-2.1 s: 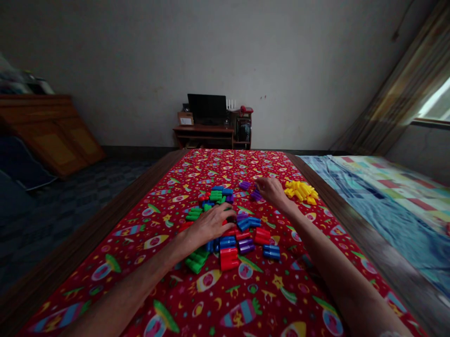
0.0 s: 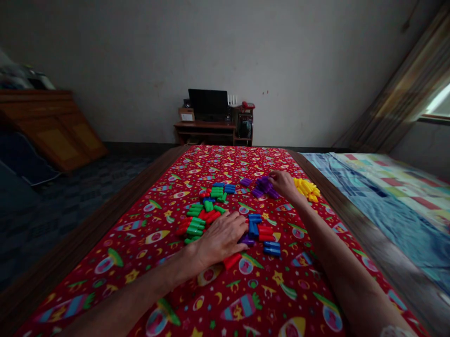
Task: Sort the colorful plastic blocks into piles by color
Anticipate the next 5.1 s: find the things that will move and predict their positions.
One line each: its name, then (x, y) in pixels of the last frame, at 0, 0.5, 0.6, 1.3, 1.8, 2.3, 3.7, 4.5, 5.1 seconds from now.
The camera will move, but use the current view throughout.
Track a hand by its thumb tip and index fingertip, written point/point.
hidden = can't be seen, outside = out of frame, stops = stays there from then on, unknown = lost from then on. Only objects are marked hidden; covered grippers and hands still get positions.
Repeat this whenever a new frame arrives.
purple plastic block: (247, 241) (232, 201) (238, 191) hidden hidden hidden hidden hidden hidden
green plastic block: (195, 260) (195, 260) (195, 260) (195, 260) (195, 260) (195, 260) (195, 260) (195, 260) (209, 235)
blue plastic block: (212, 244) (212, 244) (212, 244) (212, 244) (212, 244) (212, 244) (212, 244) (212, 244) (222, 236)
left hand: (247, 249)/(247, 235) (228, 199)/(228, 202) (227, 197)/(229, 195) (206, 192)/(211, 191) (203, 192)/(207, 192) (200, 193)/(204, 194) (198, 195)/(202, 195) (211, 194)/(214, 186) (220, 241)/(216, 208)
right hand: (271, 178)/(268, 176) (236, 203)/(232, 203) (244, 191)/(242, 195) (239, 185)/(237, 177) (257, 189)/(262, 173) (251, 190)/(256, 177) (292, 193)/(287, 195) (234, 227)/(236, 201) (241, 220)/(240, 205)

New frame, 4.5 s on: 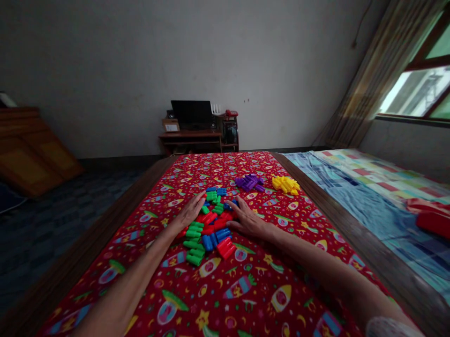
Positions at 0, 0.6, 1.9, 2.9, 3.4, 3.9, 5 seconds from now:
green plastic block: (195, 256) (206, 234) hidden hidden hidden hidden hidden
blue plastic block: (222, 235) (229, 233) (219, 212) (223, 204) hidden hidden hidden
blue plastic block: (209, 242) (218, 231) hidden hidden hidden hidden hidden
left hand: (204, 198)/(206, 191) (216, 240)/(210, 211) (218, 217)/(217, 209) (223, 207)/(221, 197) (224, 211)/(228, 210) (223, 197)/(227, 197) (240, 199)/(244, 195)
right hand: (228, 226)/(228, 203) (234, 218)/(231, 205) (277, 193)/(277, 198) (281, 190)/(282, 195) (288, 190)/(284, 187) (286, 187)/(289, 191) (288, 191)/(289, 192)

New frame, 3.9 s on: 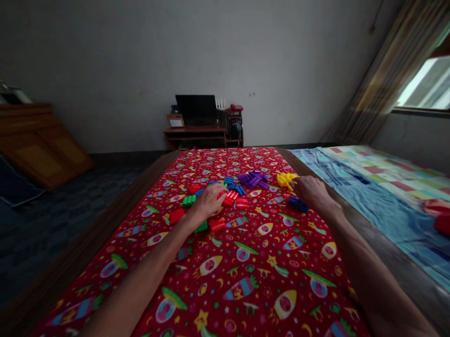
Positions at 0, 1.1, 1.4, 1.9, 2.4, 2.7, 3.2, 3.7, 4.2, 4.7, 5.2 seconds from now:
left hand: (225, 193)/(230, 193) (243, 195)/(247, 191) (247, 191)/(248, 187) (263, 183)/(260, 177) (234, 187)/(238, 181) (246, 191)/(245, 185) (228, 183)/(228, 183) (218, 188)/(216, 185) (223, 188)/(225, 181) (223, 191)/(226, 188) (245, 194)/(244, 184)
right hand: (291, 184)/(295, 188) (294, 188)/(295, 189) (301, 193)/(306, 194) (264, 194)/(259, 183) (306, 191)/(310, 194) (297, 179)/(302, 187) (288, 196)/(290, 201) (297, 196)/(295, 194) (252, 200)/(249, 201) (253, 202)/(254, 208) (248, 198)/(245, 184)

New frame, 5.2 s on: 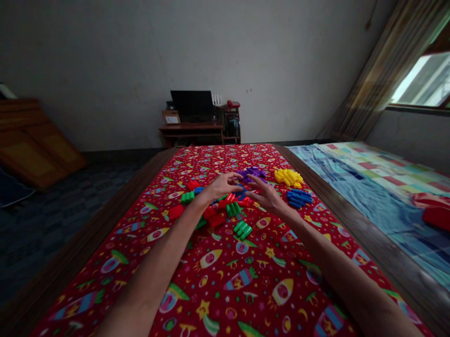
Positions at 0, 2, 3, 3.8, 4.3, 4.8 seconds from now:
left hand: (243, 190)/(242, 180) (207, 190)/(207, 186) (210, 188)/(210, 186) (214, 187)/(215, 184) (222, 192)/(224, 182) (210, 202)/(212, 194)

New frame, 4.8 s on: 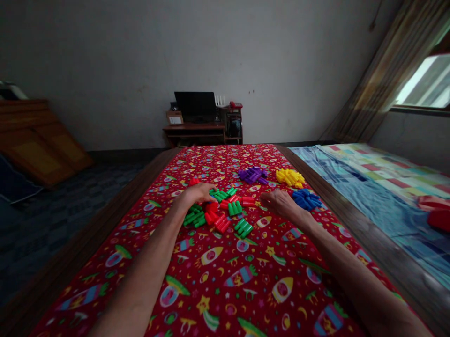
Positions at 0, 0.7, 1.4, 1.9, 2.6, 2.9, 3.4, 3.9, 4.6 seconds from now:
left hand: (212, 200)/(214, 193) (252, 194)/(253, 189) (216, 187)/(217, 183) (229, 206)/(234, 199) (230, 193)/(228, 190) (219, 202)/(219, 196) (219, 204)/(220, 200) (229, 200)/(227, 194) (192, 213)/(199, 207)
right hand: (264, 200)/(267, 206) (255, 198)/(253, 191) (275, 192)/(273, 193) (255, 203)/(251, 196) (261, 193)/(258, 191) (262, 192)/(263, 197) (251, 202)/(248, 203) (252, 202)/(254, 202) unknown

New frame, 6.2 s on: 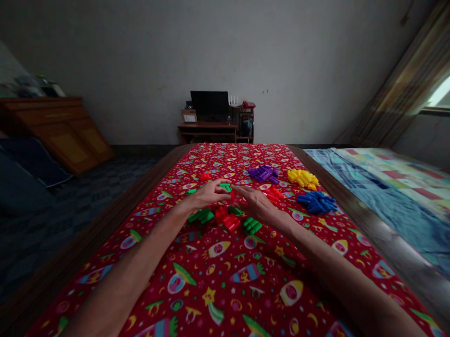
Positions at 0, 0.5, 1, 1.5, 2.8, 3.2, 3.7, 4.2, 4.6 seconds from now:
red plastic block: (188, 201) (188, 201) (188, 201) (188, 201) (188, 201) (188, 201) (188, 203) (188, 204) (213, 194)
red plastic block: (205, 177) (205, 177) (205, 177) (205, 177) (209, 174) (244, 190) hidden hidden hidden
left hand: (232, 198)/(231, 185) (218, 222)/(221, 214) (239, 200)/(237, 190) (230, 213)/(225, 216) (216, 177)/(214, 174) (251, 187)/(249, 182) (201, 199)/(203, 196) (191, 202)/(191, 196) (215, 198)/(211, 188)
right hand: (234, 205)/(232, 195) (264, 193)/(263, 192) (240, 199)/(235, 191) (258, 188)/(259, 191) (276, 174)/(277, 182) (251, 195)/(246, 195) (280, 198)/(281, 198) (274, 187)/(276, 191) (240, 204)/(237, 200)

